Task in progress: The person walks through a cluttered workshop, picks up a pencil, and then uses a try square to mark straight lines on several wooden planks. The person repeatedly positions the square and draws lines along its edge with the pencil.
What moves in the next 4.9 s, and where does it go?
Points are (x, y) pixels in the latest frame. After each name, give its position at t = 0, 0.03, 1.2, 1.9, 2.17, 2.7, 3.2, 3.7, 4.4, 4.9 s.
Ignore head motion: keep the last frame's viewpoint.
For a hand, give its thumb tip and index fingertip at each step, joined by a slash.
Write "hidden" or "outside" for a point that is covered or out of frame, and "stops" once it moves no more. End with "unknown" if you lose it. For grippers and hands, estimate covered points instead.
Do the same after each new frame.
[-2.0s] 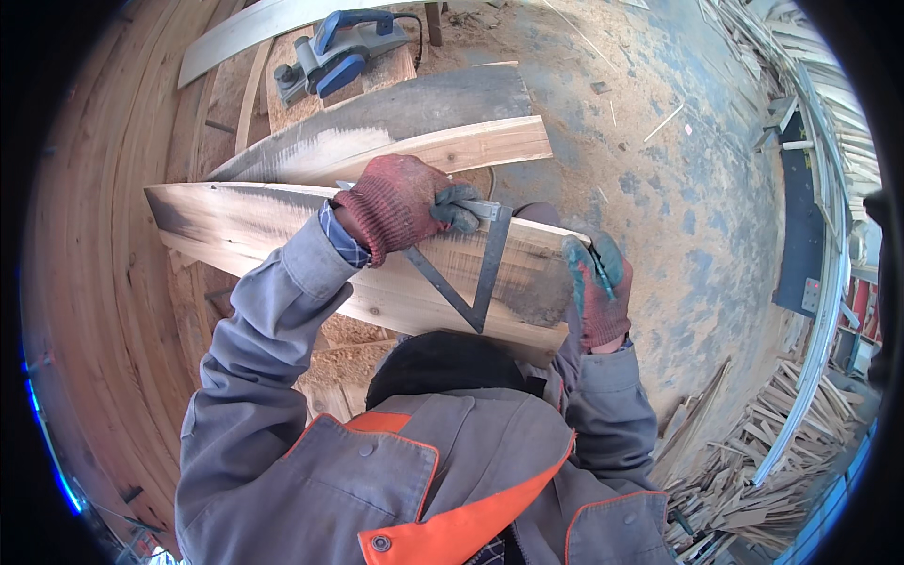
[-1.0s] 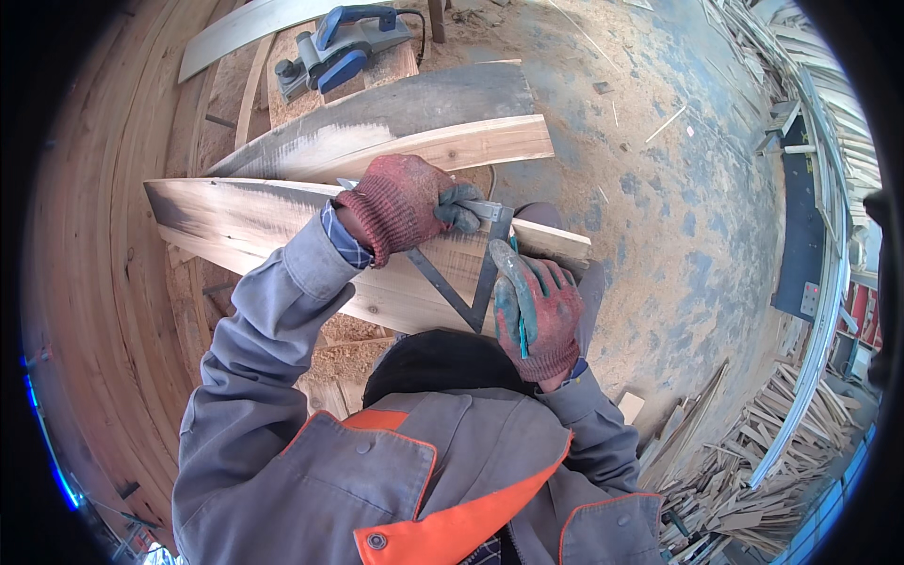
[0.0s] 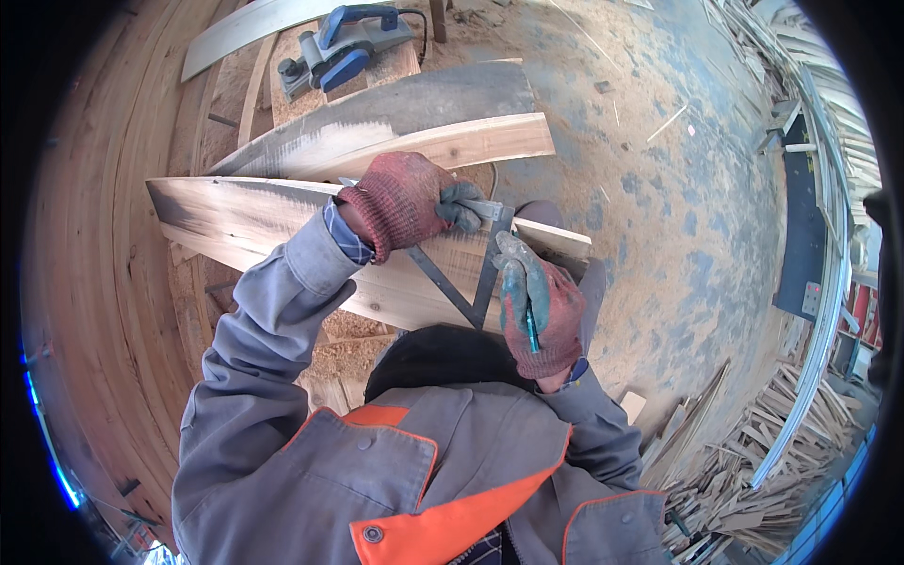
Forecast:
triangular metal try square: (459, 251) (459, 251) (458, 250) (396, 260) (400, 275) (401, 264) (412, 234) (495, 253) (504, 252) (496, 267)
teal pencil: (528, 311) (528, 314) (602, 310) (575, 235) (575, 280) (596, 258) (586, 262) (584, 272) (575, 267) (559, 284)
wide pale wooden plank with dark stains: (367, 257) (367, 257) (370, 259) (376, 216) (382, 214) (400, 204) (405, 205) (410, 224) (410, 219) (401, 222)
left hand: (440, 228)/(467, 191) (442, 230)/(469, 193) (445, 221)/(464, 192) (368, 244)/(373, 231) (375, 251)/(381, 243) (377, 246)/(380, 230) (423, 238)/(425, 204) (469, 303)/(487, 284) (477, 302)/(495, 281) (472, 315)/(488, 289)
right hand: (500, 293)/(517, 255) (500, 294)/(517, 257) (572, 290)/(587, 261) (574, 214)/(578, 207) (568, 272)/(575, 259) (579, 241)/(568, 258) (580, 242)/(562, 252) (563, 261)/(550, 269) (551, 260)/(543, 268) (542, 271)/(535, 287)

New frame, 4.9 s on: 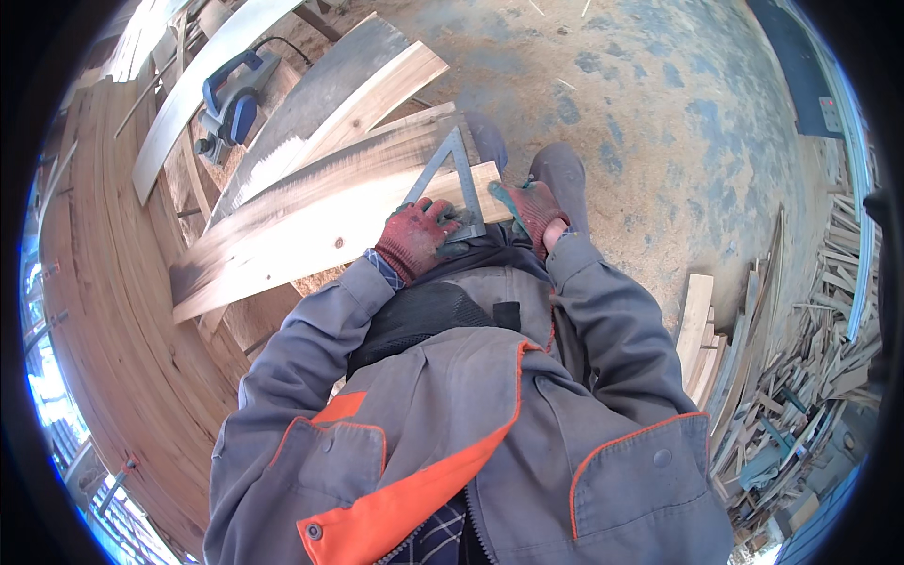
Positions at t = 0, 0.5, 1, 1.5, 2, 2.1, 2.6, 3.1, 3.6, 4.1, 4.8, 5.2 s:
triangular metal try square: (445, 202) (449, 196) (449, 193) (451, 193) (451, 193) (451, 193) (463, 237) (565, 190) (607, 192) (602, 198) (587, 199) (578, 199)
teal pencil: (524, 188) (548, 231) (527, 223) (522, 234) (521, 224) (528, 230) (514, 204) (645, 210) (652, 218) (633, 226) (625, 221) (618, 217)
wide pale wooden plank with dark stains: (332, 209) (329, 210) (324, 213) (323, 213) (324, 212) (323, 212) (317, 207) (315, 208) (319, 197) (302, 142) (301, 144) (312, 207)
left hand: (444, 259)/(448, 227) (456, 254)/(457, 224) (452, 248)/(462, 223) (454, 247)/(463, 227) (451, 249)/(463, 226) (449, 251)/(463, 225) (442, 250)/(444, 214) (388, 265)/(378, 219) (337, 238)/(339, 202) (289, 141)/(283, 125) (288, 141)/(282, 121) (313, 236)/(314, 205)
right hand: (496, 183)/(505, 202) (532, 214)/(517, 205) (511, 215)/(498, 206) (503, 230)/(502, 220) (505, 221)/(502, 213) (508, 233)/(504, 223) (499, 217)/(501, 173) (624, 184)/(608, 175) (647, 193)/(635, 187) (630, 201)/(617, 199) (617, 202)/(604, 205) (609, 200)/(598, 202)

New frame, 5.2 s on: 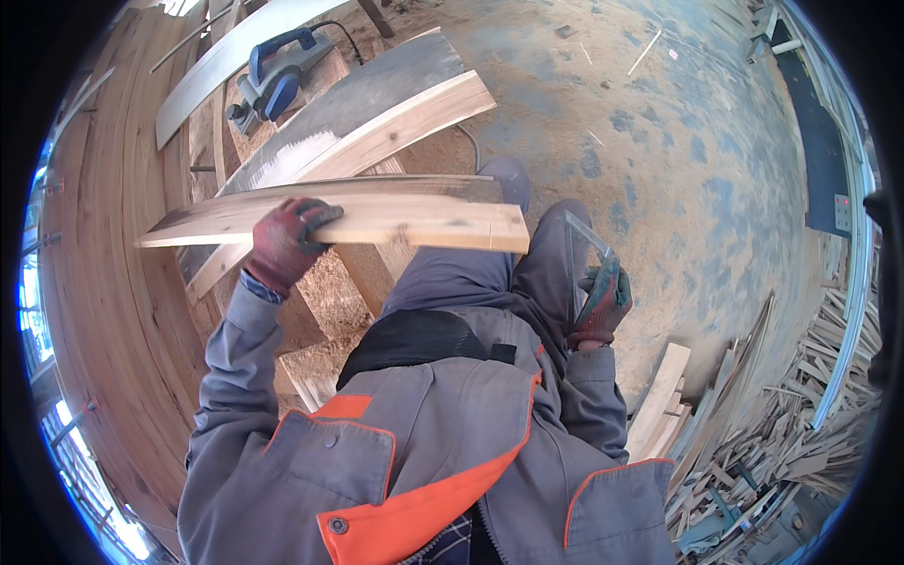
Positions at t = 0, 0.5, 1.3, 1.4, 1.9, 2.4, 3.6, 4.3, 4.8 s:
triangular metal try square: (583, 261) (578, 262) (596, 259) (587, 251) (515, 280) (509, 277) (560, 244) (552, 247) (547, 247)
teal pencil: (616, 287) (614, 284) (630, 294) (645, 301) (566, 244) hidden (617, 240) (609, 243) (605, 246)
wide pale wooden plank with dark stains: (335, 212) (337, 240) (354, 222) (355, 212) (371, 183) stops
left hand: (329, 240)/(337, 210) (348, 290)/(361, 271) (385, 273)/(395, 259) (392, 264)/(398, 246) (491, 252)/(494, 242) (484, 240)/(497, 245) (526, 246)/(535, 257) (516, 245)/(526, 253) (514, 239)/(525, 254)
right hand: (612, 269)/(601, 268) (607, 266)/(597, 263) (630, 270)/(617, 262) (642, 272)/(630, 261) (553, 233)/(554, 223) (599, 259)/(594, 255) (598, 221)/(596, 215) (590, 225)/(587, 221) (585, 226)/(583, 222)

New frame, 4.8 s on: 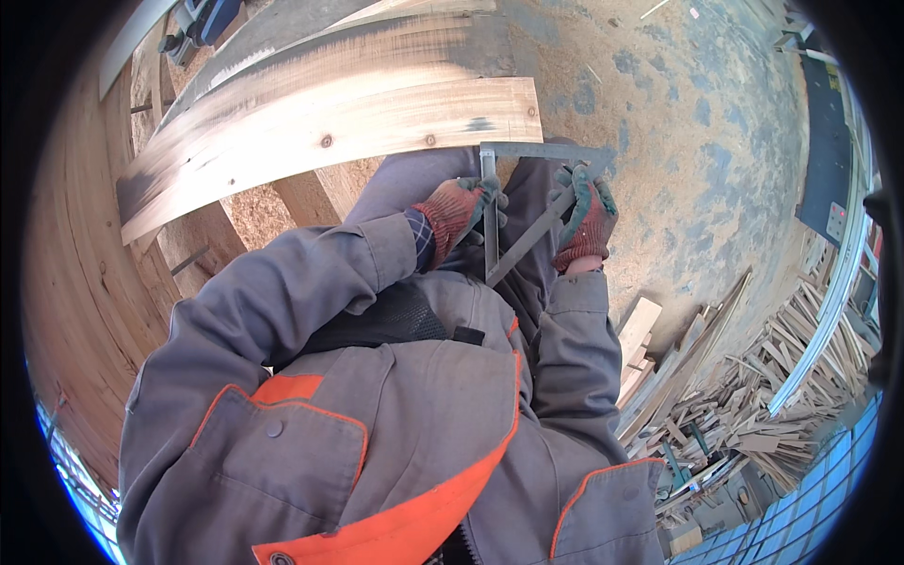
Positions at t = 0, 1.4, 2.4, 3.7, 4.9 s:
teal pencil: (600, 201) hidden hidden (573, 214) (573, 213)
left hand: (493, 180)/(504, 199) (489, 179)/(500, 183) stops
right hand: (581, 175)/(578, 168) (569, 190)/(548, 180) (566, 189)/(548, 179) (561, 188)/(542, 177) (561, 186)/(541, 177)

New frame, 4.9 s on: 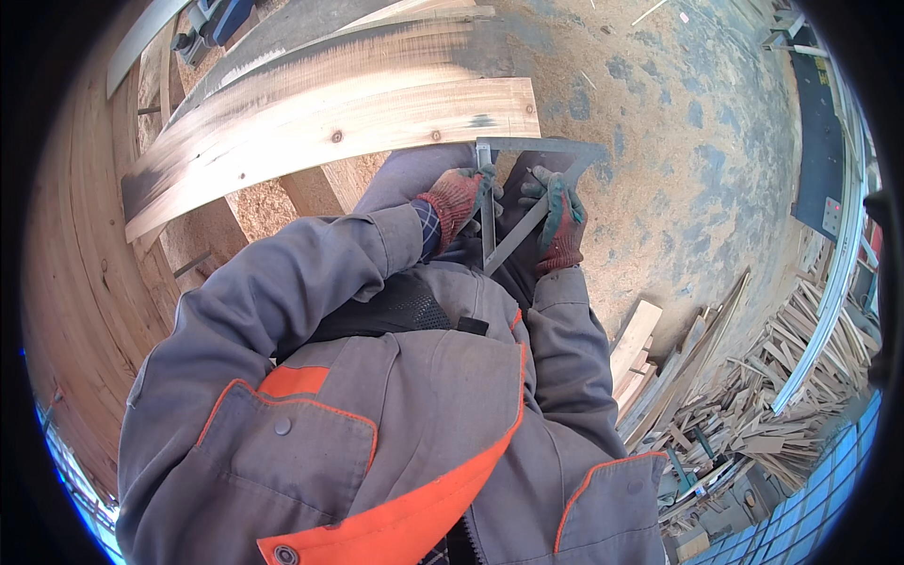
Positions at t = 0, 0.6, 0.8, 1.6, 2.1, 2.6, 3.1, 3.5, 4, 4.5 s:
triangular metal try square: (523, 186) (525, 187) (522, 187) (520, 186) (521, 188) (523, 183) (529, 184) (525, 185) (524, 185) (522, 147)
teal pencil: (572, 206) (623, 208) (567, 146) (487, 113) (474, 123) (545, 106) (617, 206) (597, 222) (592, 223) (590, 220)
left hand: (484, 172)/(497, 184) (488, 168)/(500, 182) (491, 171)/(501, 186) (492, 169)/(508, 184) (504, 184)/(504, 194) (489, 166)/(505, 177) (485, 168)/(501, 183) (484, 171)/(497, 180) (480, 170)/(499, 183) (468, 126)/(491, 133)
right hand: (559, 180)/(540, 173) (619, 188)/(629, 173) (562, 148)/(561, 141) (474, 128)/(484, 120) (471, 122)/(476, 117) (522, 110)/(532, 100) (610, 195)/(610, 185) (589, 204)/(591, 194) (584, 202)/(585, 193) (584, 203)/(584, 194)

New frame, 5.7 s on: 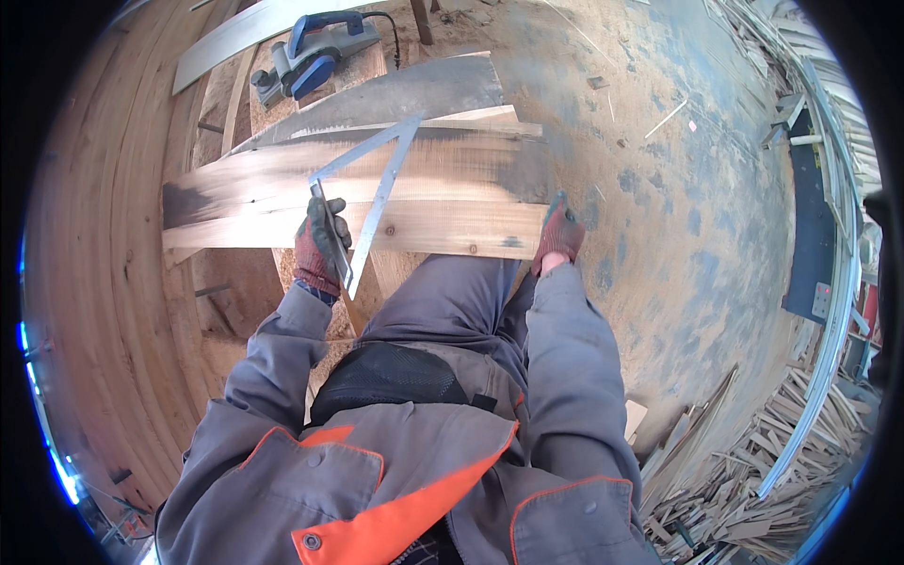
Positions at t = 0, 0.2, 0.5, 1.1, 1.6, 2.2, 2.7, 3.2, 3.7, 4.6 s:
triangular metal try square: (362, 194) (307, 166) (284, 159) (316, 250) (286, 193) (487, 222) (489, 201) (495, 216) (500, 220) (502, 216)
teal pencil: (587, 260) (587, 248) (578, 267) (573, 287) (602, 277) (594, 262) (588, 250) (569, 225) stops
wide pale wooden plank with dark stains: (362, 194) (366, 199) (359, 253) (366, 303) (370, 237) (356, 219) (375, 220) (381, 226) stops
left hand: (314, 199)/(340, 206) (261, 201)/(290, 199) (208, 217)/(243, 203) (240, 286)/(267, 280) (194, 265)/(239, 248) (452, 192)/(462, 211) (477, 207)/(444, 197) (485, 226)/(461, 191) (482, 238)/(465, 204) (484, 230)/(468, 205)
right hand: (564, 191)/(559, 214) (582, 228)/(581, 231) (565, 268)/(576, 258) (566, 292)/(557, 281) (603, 260)/(593, 249) (582, 231)/(572, 251) (582, 226)/(566, 232) (551, 216)/(557, 211) stops

